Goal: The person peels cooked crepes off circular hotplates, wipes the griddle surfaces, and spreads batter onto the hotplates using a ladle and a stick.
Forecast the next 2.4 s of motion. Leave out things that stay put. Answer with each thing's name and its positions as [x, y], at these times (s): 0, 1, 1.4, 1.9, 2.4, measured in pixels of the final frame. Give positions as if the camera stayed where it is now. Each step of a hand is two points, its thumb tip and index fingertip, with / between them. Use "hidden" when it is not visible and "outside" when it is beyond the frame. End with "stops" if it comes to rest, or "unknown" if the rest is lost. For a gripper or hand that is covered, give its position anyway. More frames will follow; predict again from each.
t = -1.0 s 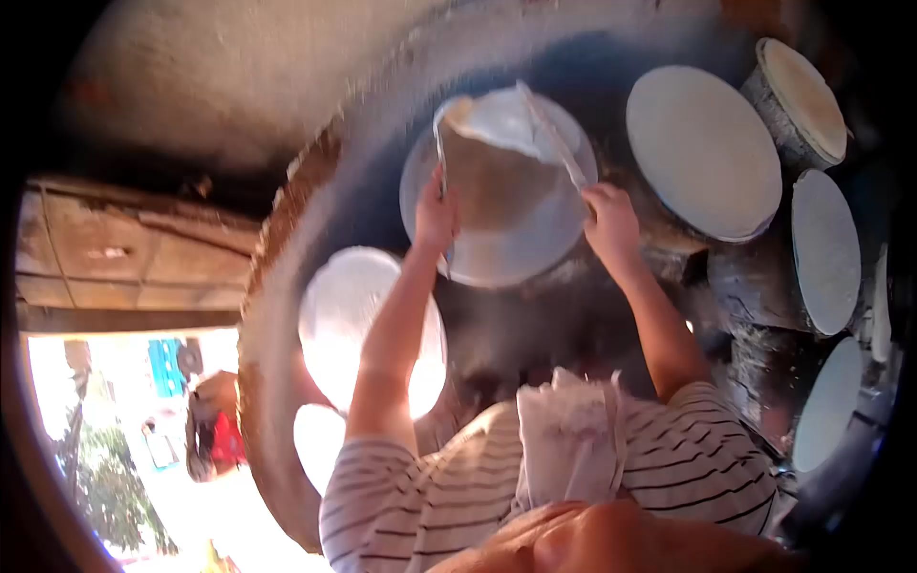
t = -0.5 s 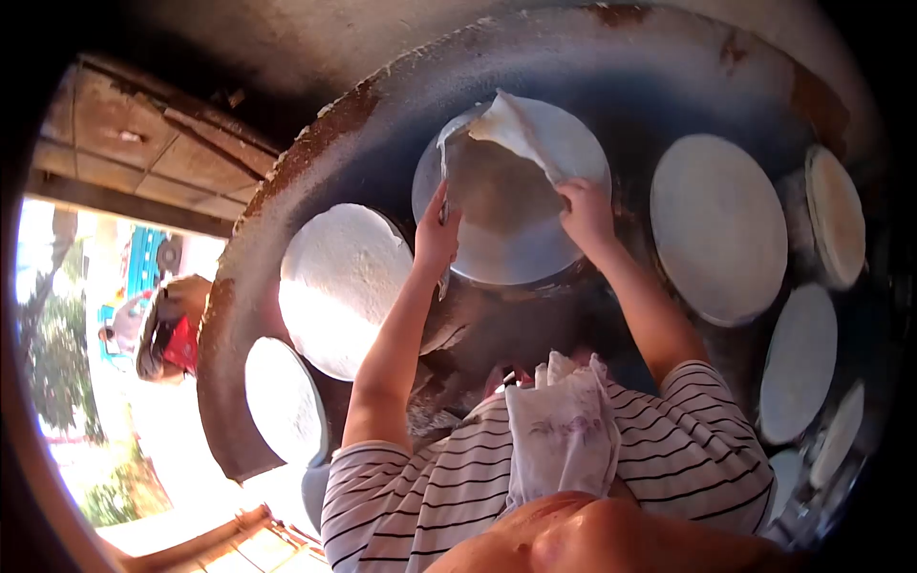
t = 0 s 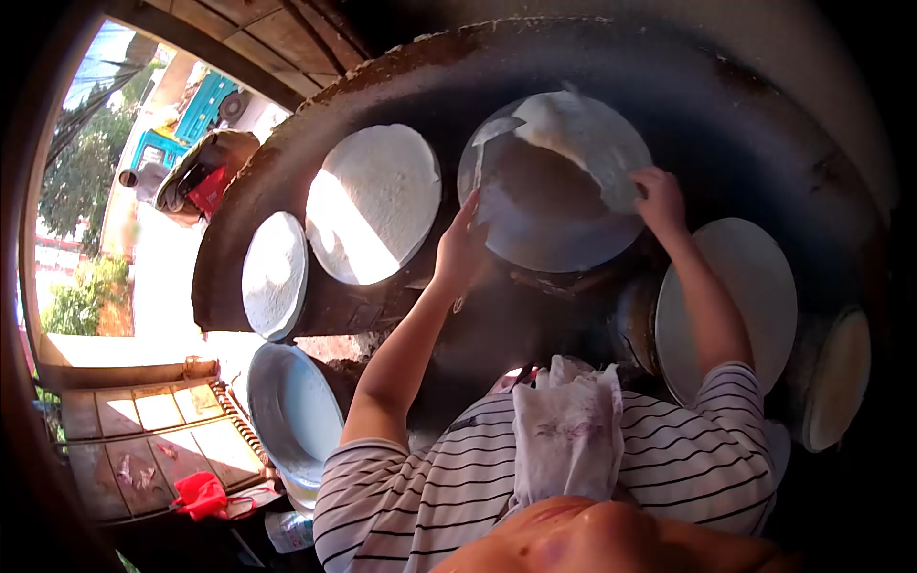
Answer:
long-handled metal ladle: [476, 193] [516, 247] [450, 269] [495, 273] [328, 263]
flat wooden stick: [613, 155] [541, 163] [562, 193] [591, 215] [460, 245]
thin white torn crepe: [573, 135] [546, 141] [546, 155] [554, 172] [520, 198]
left hand: [483, 228]/[472, 192] [503, 304]/[501, 263] [458, 320]/[445, 281] [495, 312]/[488, 273] [341, 314]/[328, 259]
right hand: [643, 194]/[634, 175] [610, 173]/[592, 163] [650, 200]/[628, 190] [652, 256]/[639, 243] [450, 266]/[459, 258]

